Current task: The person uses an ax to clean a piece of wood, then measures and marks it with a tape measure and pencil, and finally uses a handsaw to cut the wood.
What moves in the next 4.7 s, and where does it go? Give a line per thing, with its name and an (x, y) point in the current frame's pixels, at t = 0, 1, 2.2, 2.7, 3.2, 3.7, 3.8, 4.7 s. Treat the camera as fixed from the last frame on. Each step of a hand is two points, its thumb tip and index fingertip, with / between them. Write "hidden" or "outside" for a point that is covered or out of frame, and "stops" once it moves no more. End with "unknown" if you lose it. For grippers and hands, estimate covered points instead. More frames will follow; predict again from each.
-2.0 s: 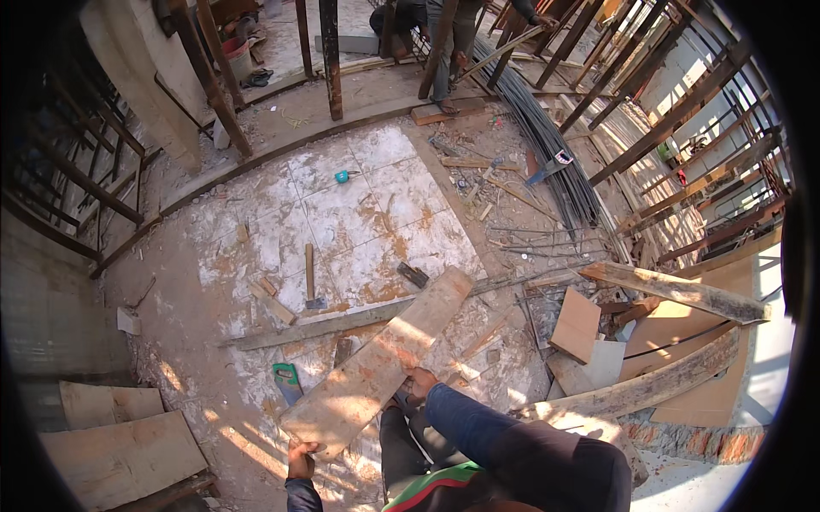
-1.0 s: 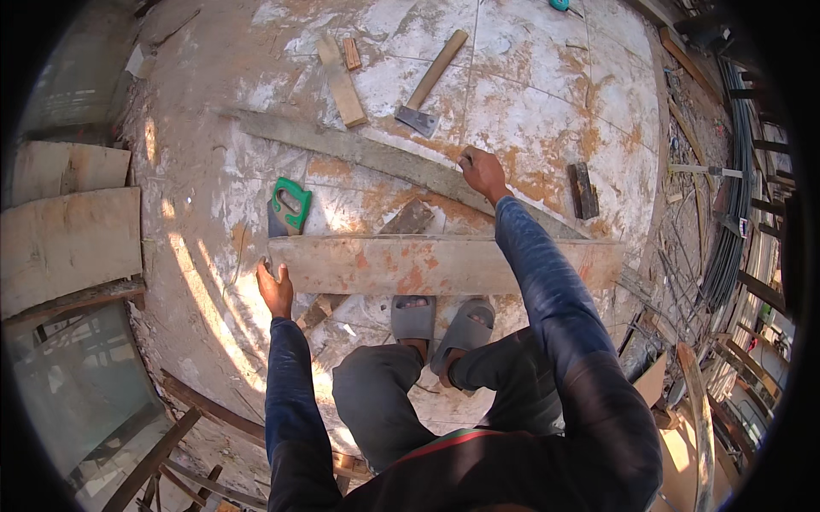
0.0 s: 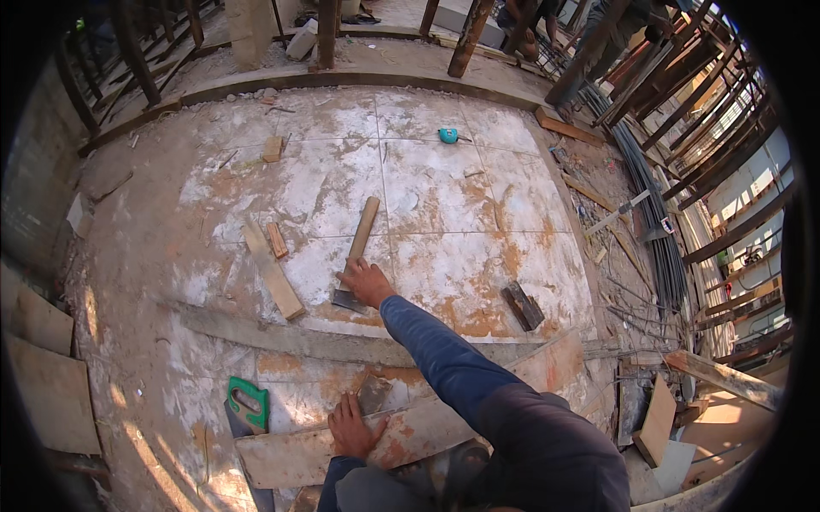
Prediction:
wide wooden plank with red stains: (416, 429) (439, 415) (400, 384) (407, 388) (410, 389) (427, 383) stops
axe with wooden handle: (357, 253) (506, 333) (564, 400) (565, 384) (540, 384) (543, 387) (552, 381) (565, 382)
left hand: (388, 418)/(351, 395) (371, 418)/(339, 393) (360, 360)/(351, 361) (389, 402)/(389, 376) (428, 412)/(425, 377) (442, 416)/(449, 375) unknown
right hand: (353, 287)/(341, 274) (502, 335)/(505, 324) (559, 411)/(560, 399) (560, 389)/(564, 374) (537, 379)/(538, 369) (540, 381)/(541, 373) (546, 377)/(549, 368) (556, 379)/(569, 373)

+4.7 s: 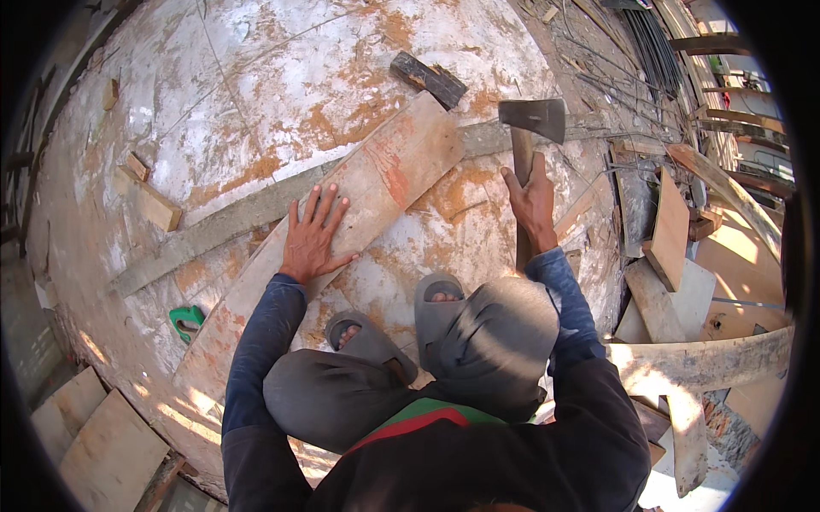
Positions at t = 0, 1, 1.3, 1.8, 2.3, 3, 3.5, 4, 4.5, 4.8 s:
wide wooden plank with red stains: (320, 224) (312, 241) (305, 245) (296, 259) (296, 263) (274, 286) (308, 250) (307, 219) (345, 184) (333, 178)
axe with wooden handle: (525, 173) (486, 171) (495, 169) (480, 148) (490, 187) (514, 223) (515, 219) (518, 229) (523, 215) (523, 215)
left hand: (358, 255)/(346, 199) (364, 251)/(352, 196) (363, 250)/(349, 192) (361, 246)/(339, 190) (314, 292)/(264, 251) (312, 305)/(278, 245) (308, 302)/(277, 241) (297, 285)/(285, 212) (337, 232)/(341, 162) (284, 167)/(258, 149)
right hand: (506, 171)/(526, 159) (487, 185)/(496, 168) (485, 177)/(500, 162) (490, 169)/(496, 151) (473, 186)/(480, 186) (504, 231)/(513, 236) (496, 234)/(510, 239) (517, 183)/(527, 195) (409, 137)/(416, 107) (414, 127)/(421, 102)

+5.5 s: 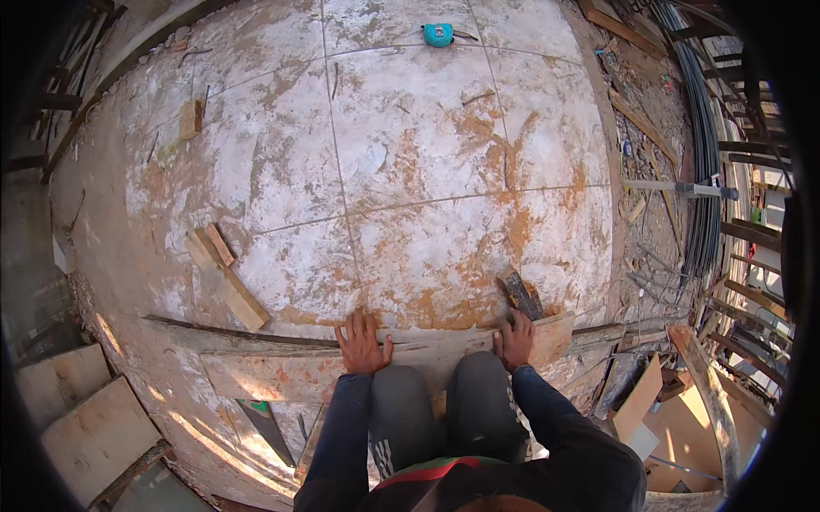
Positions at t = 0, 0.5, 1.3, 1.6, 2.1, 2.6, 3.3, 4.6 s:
wide wooden plank with red stains: (397, 358) (387, 296) stops
teal tape measure: (438, 35) (438, 35) (442, 350) (501, 479) (470, 481) outside (466, 502) outside
left hand: (388, 337)/(370, 316) (396, 343)/(381, 324) (380, 328)/(371, 311) (364, 291)/(358, 278) (450, 444)/(458, 411) (448, 492)/(467, 455) (405, 450)/(387, 418) (441, 482)/(457, 461)
right hand: (498, 331)/(504, 314) (441, 66)/(444, 32) (418, 357)/(422, 330) (496, 453)/(487, 433) (468, 455)/(468, 431) (471, 486)/(492, 470) (458, 469)/(480, 448) (458, 480)/(470, 461)

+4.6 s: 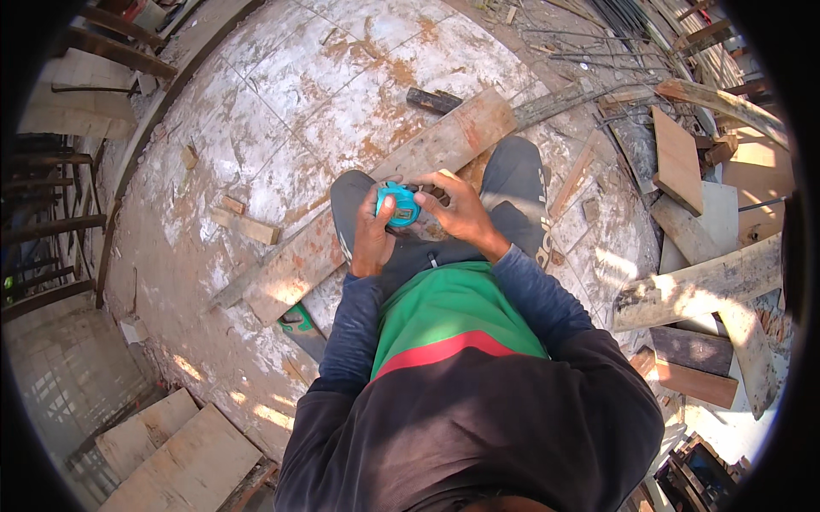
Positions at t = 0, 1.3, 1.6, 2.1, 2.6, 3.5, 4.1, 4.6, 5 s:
teal tape measure: (397, 205) (427, 158) (377, 188) (386, 177) (395, 156) (391, 175) (399, 168) (413, 152) (398, 170)
short dark pencil: hidden hidden hidden hidden (544, 129) (535, 178) (566, 164) (506, 150) (485, 140)
left hand: (384, 193)/(401, 181) (447, 163)/(426, 150) (390, 177)/(386, 181) (403, 168)/(399, 170) (407, 151)/(405, 152) (401, 163)/(399, 168) (408, 162)/(408, 162) (419, 147)/(417, 148) (405, 159)/(402, 162)
right hand: (416, 200)/(418, 179) (460, 123)/(464, 117) (505, 83)/(507, 85) (494, 91)/(494, 92) (541, 124)/(540, 128) (533, 175)/(535, 172) (565, 163)/(567, 161) (504, 150)/(504, 150) (482, 139)/(479, 134)

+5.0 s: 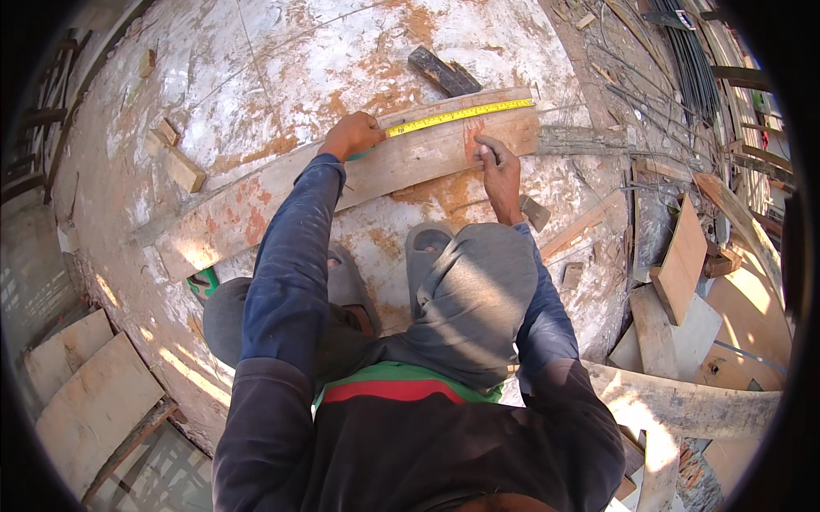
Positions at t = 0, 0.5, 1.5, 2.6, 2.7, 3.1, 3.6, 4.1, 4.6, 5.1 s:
teal tape measure: (361, 145) (360, 139) (334, 157) (330, 162) (331, 162) (328, 163) (335, 162) (350, 187) (310, 164) (258, 120)
short dark pencil: (488, 150) (472, 103) (401, 125) (393, 127) (393, 128) (396, 129) (441, 121) (491, 195) (434, 208) hidden
left hand: (375, 134)/(372, 135) (372, 135)/(365, 130) (352, 148)/(335, 144) (351, 148)/(339, 144) (350, 148)/(338, 143) (351, 148)/(337, 145) (362, 153)/(338, 154) (390, 162)/(365, 166) (338, 111)/(310, 124) (319, 117)/(311, 102)
right hand: (484, 147)/(483, 138) (456, 102)/(461, 102) (392, 129)/(391, 125) (387, 132)/(387, 126) (387, 133)/(387, 125) (391, 134)/(391, 128) (429, 122)/(432, 118) (484, 186)/(484, 183) (428, 209)/(431, 205) (473, 246)/(483, 236)

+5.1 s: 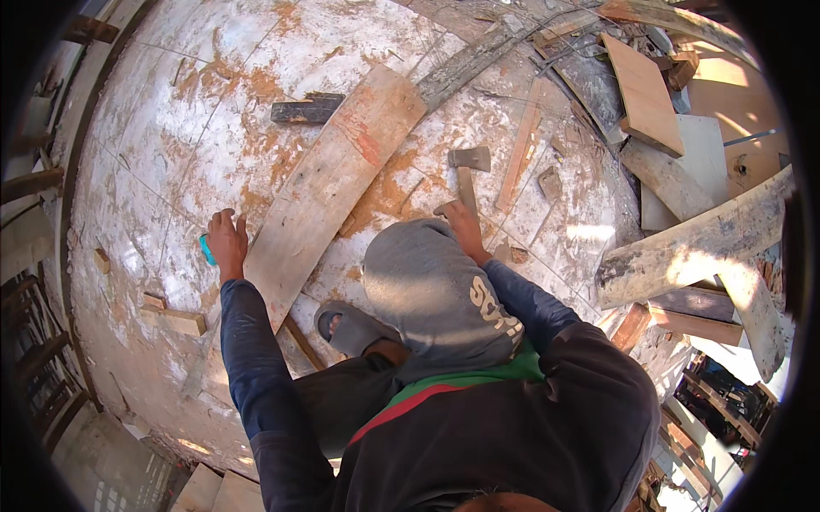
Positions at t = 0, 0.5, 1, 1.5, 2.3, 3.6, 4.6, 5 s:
wide wooden plank with red stains: (301, 218) (315, 202) (331, 177) (340, 181) (324, 197) (331, 185) (298, 231) (298, 231)
left hand: (247, 216)/(233, 210) (296, 182)/(282, 194) (349, 167)/(319, 134) (345, 180)/(310, 150) (349, 183)/(310, 156) (353, 232)/(347, 194) (292, 484)/(275, 439) (205, 432)/(199, 393)
right hand: (438, 228)/(441, 214) (461, 230)/(473, 213) (460, 229)/(473, 211) (463, 225)/(476, 210) (485, 203)/(494, 205) (509, 283)/(523, 283) (436, 431)/(446, 406) (623, 468)/(621, 457)

